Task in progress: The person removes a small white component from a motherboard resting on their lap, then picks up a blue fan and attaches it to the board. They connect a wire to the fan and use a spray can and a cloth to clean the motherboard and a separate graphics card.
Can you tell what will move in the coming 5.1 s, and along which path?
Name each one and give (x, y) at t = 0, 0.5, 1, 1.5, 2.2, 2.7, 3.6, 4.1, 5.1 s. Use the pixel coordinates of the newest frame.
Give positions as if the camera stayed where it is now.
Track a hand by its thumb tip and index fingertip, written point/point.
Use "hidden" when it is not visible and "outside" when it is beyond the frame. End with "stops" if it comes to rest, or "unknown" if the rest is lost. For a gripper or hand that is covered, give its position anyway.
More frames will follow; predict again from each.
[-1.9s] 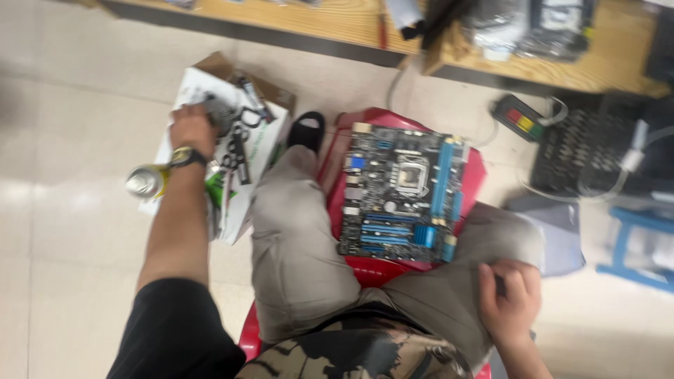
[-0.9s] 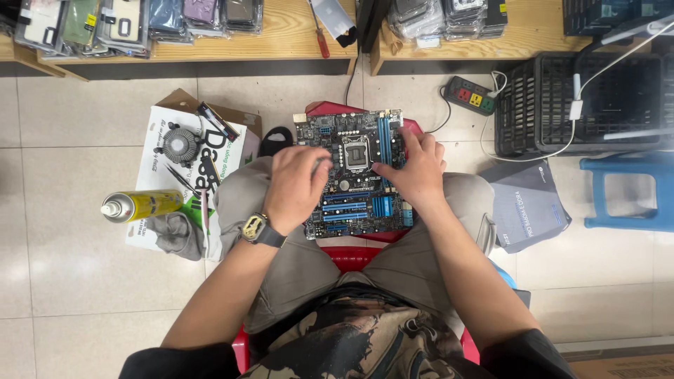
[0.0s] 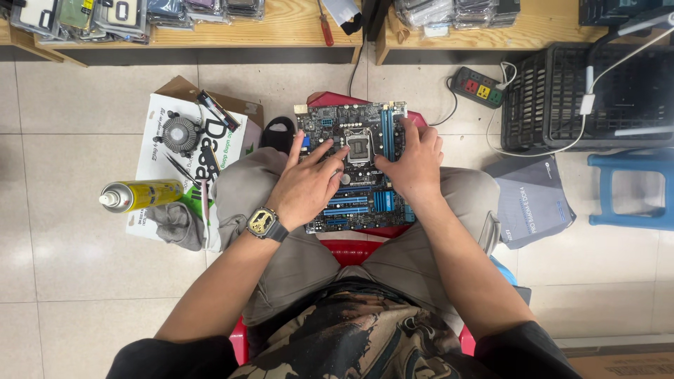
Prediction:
small square silver CPU chip: hidden hidden hidden hidden hidden hidden (315, 177) (307, 161) hidden
left hand: (345, 178)/(342, 177) (345, 179)/(343, 177) (343, 175)/(339, 173) (342, 177)/(338, 175) (340, 177)/(337, 175) (340, 176)/(338, 175) (312, 173)/(311, 159) (317, 177)/(311, 153) (237, 215)/(244, 211)
right hand: (381, 167)/(407, 127) (404, 156)/(415, 124) (377, 165)/(377, 124) (380, 173)/(358, 141) (380, 142)/(375, 135) (382, 111)/(379, 96) (374, 171)/(373, 159) (371, 174)/(366, 169) (372, 176)/(369, 170)

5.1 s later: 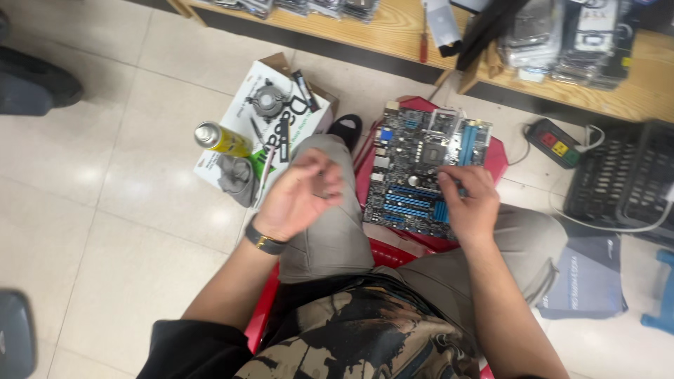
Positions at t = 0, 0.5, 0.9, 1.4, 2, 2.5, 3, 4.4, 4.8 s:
small square silver CPU chip: hidden hidden (403, 170) (444, 194) (448, 153) (438, 152) stops
left hand: (320, 171)/(326, 170) (236, 175)/(232, 169) (403, 168)/(410, 144) (446, 192)/(455, 166) (417, 151)/(417, 142) (412, 144)/(413, 137) stops
right hand: (444, 180)/(444, 173) (438, 179)/(438, 173) (424, 212)/(439, 192) (448, 206)/(458, 180) (440, 169)/(463, 156) (426, 162)/(453, 162) (419, 164)/(450, 163) (437, 167)/(440, 152) (439, 165)/(442, 149)

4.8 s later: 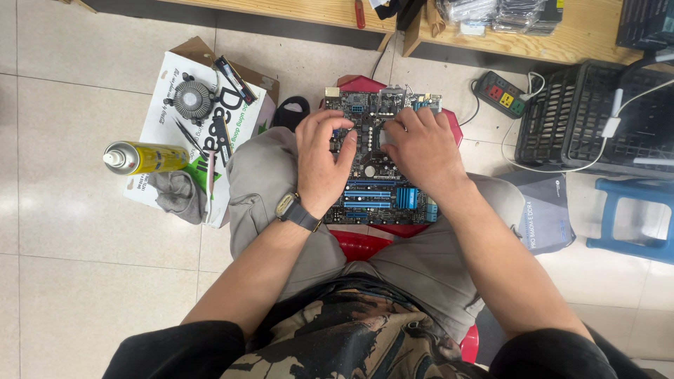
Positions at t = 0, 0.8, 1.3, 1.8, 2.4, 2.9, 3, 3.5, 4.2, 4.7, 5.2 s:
left hand: (354, 138)/(353, 131) (354, 138)/(353, 131) (356, 138)/(354, 131) (356, 140)/(354, 133) (355, 140)/(354, 133) (375, 141)/(380, 127) (374, 145)/(382, 130) (363, 145)/(372, 128) stops
right hand: (392, 152)/(393, 134) (390, 152)/(390, 139) (388, 148)/(390, 142) (390, 124)/(396, 117) (406, 139)/(403, 134) (414, 123)/(414, 113) (415, 120)/(422, 100) (407, 141)/(410, 141) (410, 154)/(450, 95) (405, 162)/(450, 96) (401, 157)/(457, 102)

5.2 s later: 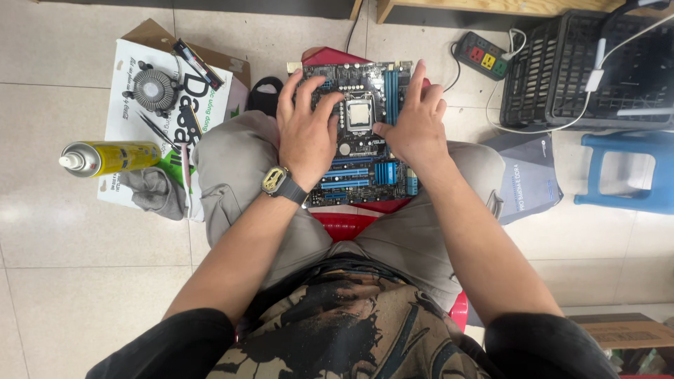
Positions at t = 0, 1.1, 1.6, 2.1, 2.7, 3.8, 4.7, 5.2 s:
CPU cooler fan with blue label: (154, 89) (154, 89) (154, 89) (148, 87) (157, 83) (373, 143) (343, 107) (345, 115)
left hand: (331, 121)/(342, 105) (122, 200)/(136, 205) (191, 132)/(193, 144) (189, 104)/(137, 80) (151, 108)/(151, 71) (368, 147)/(377, 132) (311, 82)/(285, 75) (310, 68)/(304, 74)
right hand: (375, 131)/(427, 68) (491, 125)/(475, 145) (429, 218)/(460, 182) (433, 213)/(453, 186) (435, 209)/(451, 188) (366, 183)/(382, 113) (337, 140)/(360, 89) (341, 84)/(366, 43)

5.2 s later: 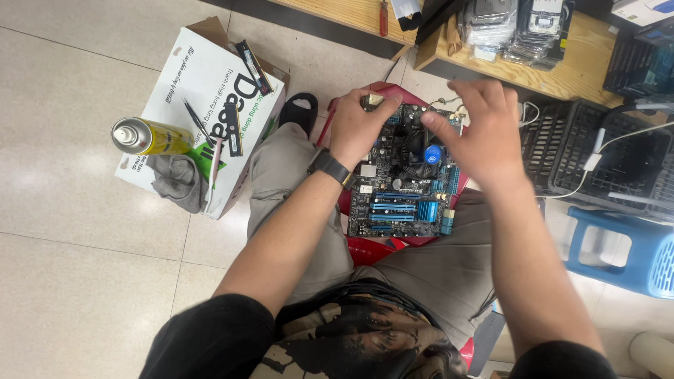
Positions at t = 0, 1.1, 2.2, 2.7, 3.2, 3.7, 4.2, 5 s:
black and blue motherboard: (406, 171) (417, 174) (412, 189) (416, 211) (405, 195) (395, 179) (391, 177) (421, 209)
CPU cooler fan with blue label: (419, 149) (436, 159) (438, 196) (439, 225) (428, 202) (418, 180) (416, 176) (461, 226)
left hand: (402, 101)/(383, 104) (410, 137)/(401, 111) (390, 182)/(386, 151) (396, 209)/(393, 184) (385, 166)/(382, 154) (374, 142)/(362, 126) (380, 140)/(365, 122) (410, 194)/(405, 189)
right hand: (428, 122)/(455, 92) (413, 147)/(423, 116) (468, 201)/(480, 172) (462, 228)/(494, 199) (458, 193)/(478, 169) (437, 215)/(463, 174) (430, 208)/(453, 174) (511, 192)/(518, 172)

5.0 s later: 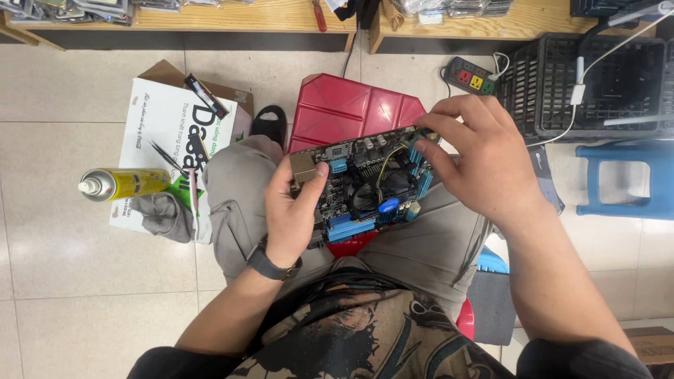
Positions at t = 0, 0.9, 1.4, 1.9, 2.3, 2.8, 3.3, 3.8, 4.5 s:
black and blue motherboard: (360, 186) (366, 196) (378, 210) (382, 211) (395, 218) (403, 224) (416, 242) (428, 253) (436, 256)
CPU cooler fan with blue label: (379, 193) (388, 205) (398, 221) (402, 222) (409, 225) (416, 231) (421, 251) hidden hidden
left hand: (324, 174)/(324, 171) (322, 201)/(320, 187) (338, 231)/(335, 212) (341, 237)/(333, 220) (363, 245)/(354, 232) (382, 261)/(391, 216) (396, 286)/(408, 231) (424, 311)/(447, 269) (431, 312)/(456, 274)
right hand: (422, 146)/(422, 125) (490, 176)/(496, 162) (470, 220)/(461, 216) (451, 221)/(466, 215) (443, 214)/(453, 210) (443, 210)/(453, 209) (460, 225)/(470, 221) (491, 255)/(500, 251) (490, 262)/(506, 261)

